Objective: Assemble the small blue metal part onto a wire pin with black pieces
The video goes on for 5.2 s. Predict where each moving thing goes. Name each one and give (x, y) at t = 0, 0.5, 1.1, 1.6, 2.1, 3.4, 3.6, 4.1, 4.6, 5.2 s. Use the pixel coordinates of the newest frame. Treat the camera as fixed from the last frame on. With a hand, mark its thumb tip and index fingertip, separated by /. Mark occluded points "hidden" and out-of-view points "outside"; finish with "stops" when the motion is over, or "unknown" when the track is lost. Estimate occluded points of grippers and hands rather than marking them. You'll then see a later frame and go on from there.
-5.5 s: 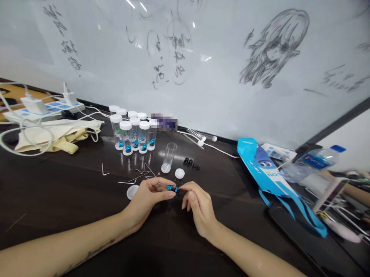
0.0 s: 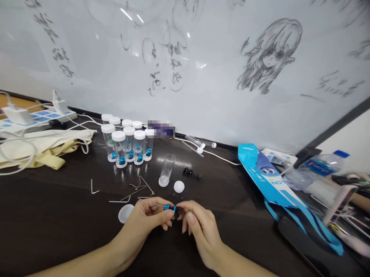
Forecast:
left hand: (176, 211)/(176, 208) (176, 212)/(176, 209) (176, 211)/(177, 209) (176, 211)/(176, 208) (176, 211)/(177, 207) (178, 216)/(178, 212) stops
right hand: (188, 214)/(176, 211) (190, 214)/(177, 209) (190, 215)/(177, 208) (191, 214)/(178, 206) (191, 213)/(177, 211) (180, 216)/(180, 225) (178, 220)/(179, 220) (180, 218)/(180, 227) (183, 207)/(182, 227) (178, 217)/(180, 221)

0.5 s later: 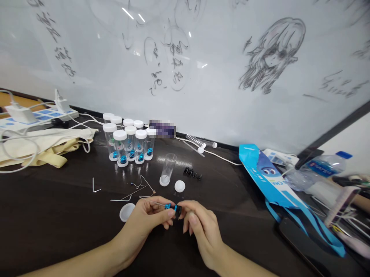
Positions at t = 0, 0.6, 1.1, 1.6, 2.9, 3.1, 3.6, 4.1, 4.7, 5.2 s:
right hand: (191, 214)/(178, 209) (191, 214)/(177, 208) (192, 214)/(179, 206) (192, 212)/(178, 210) (181, 216)/(181, 225) (179, 219)/(180, 219) (181, 217)/(181, 226) (184, 206)/(182, 226) (179, 216)/(180, 221) (183, 209)/(184, 229)

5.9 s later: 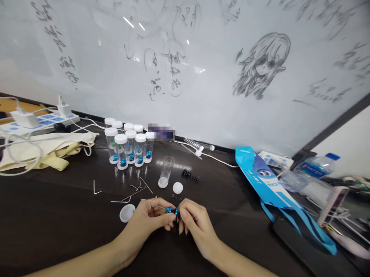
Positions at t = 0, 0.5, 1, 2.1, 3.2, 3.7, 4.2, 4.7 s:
right hand: (180, 209)/(182, 225) (181, 209)/(178, 217) (178, 212)/(178, 218) (181, 207)/(181, 222) (177, 213)/(179, 214) (178, 210)/(179, 220) (181, 207)/(182, 223) (178, 212)/(179, 215)

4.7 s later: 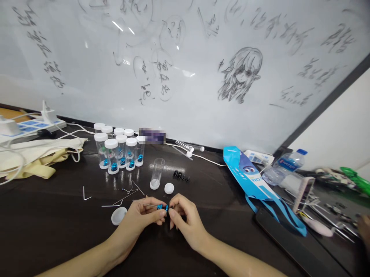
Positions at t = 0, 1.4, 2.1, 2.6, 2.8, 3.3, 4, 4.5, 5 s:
right hand: (168, 209)/(170, 213) (174, 202)/(169, 213) (167, 210)/(169, 213) (168, 209)/(170, 213) (173, 204)/(171, 217) (171, 204)/(172, 217) (167, 213)/(169, 215) (167, 216)/(169, 219) (174, 209)/(168, 217)

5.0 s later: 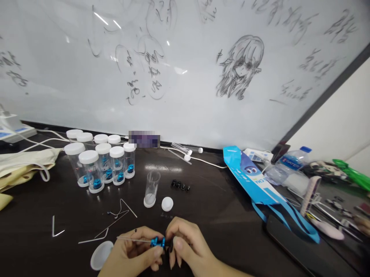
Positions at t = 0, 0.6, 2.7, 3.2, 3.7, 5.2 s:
blue metal part with wire pin and black fitting: (158, 242) (157, 239) hidden hidden hidden (152, 231)
right hand: (175, 241)/(167, 247) (178, 243)/(170, 241) outside/(277, 272) outside/(193, 269) (172, 267)/(176, 229) (157, 234)/(162, 235)

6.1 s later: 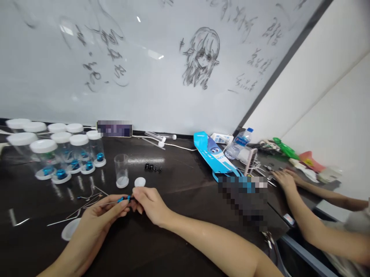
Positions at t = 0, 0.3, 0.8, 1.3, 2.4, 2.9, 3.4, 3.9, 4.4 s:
right hand: (135, 189)/(135, 207) (130, 194)/(136, 202) (129, 195)/(135, 203) (131, 194)/(135, 201) (132, 189)/(136, 205) (138, 185)/(133, 200) (132, 191)/(136, 198) (135, 188)/(135, 198) (130, 196)/(133, 199)

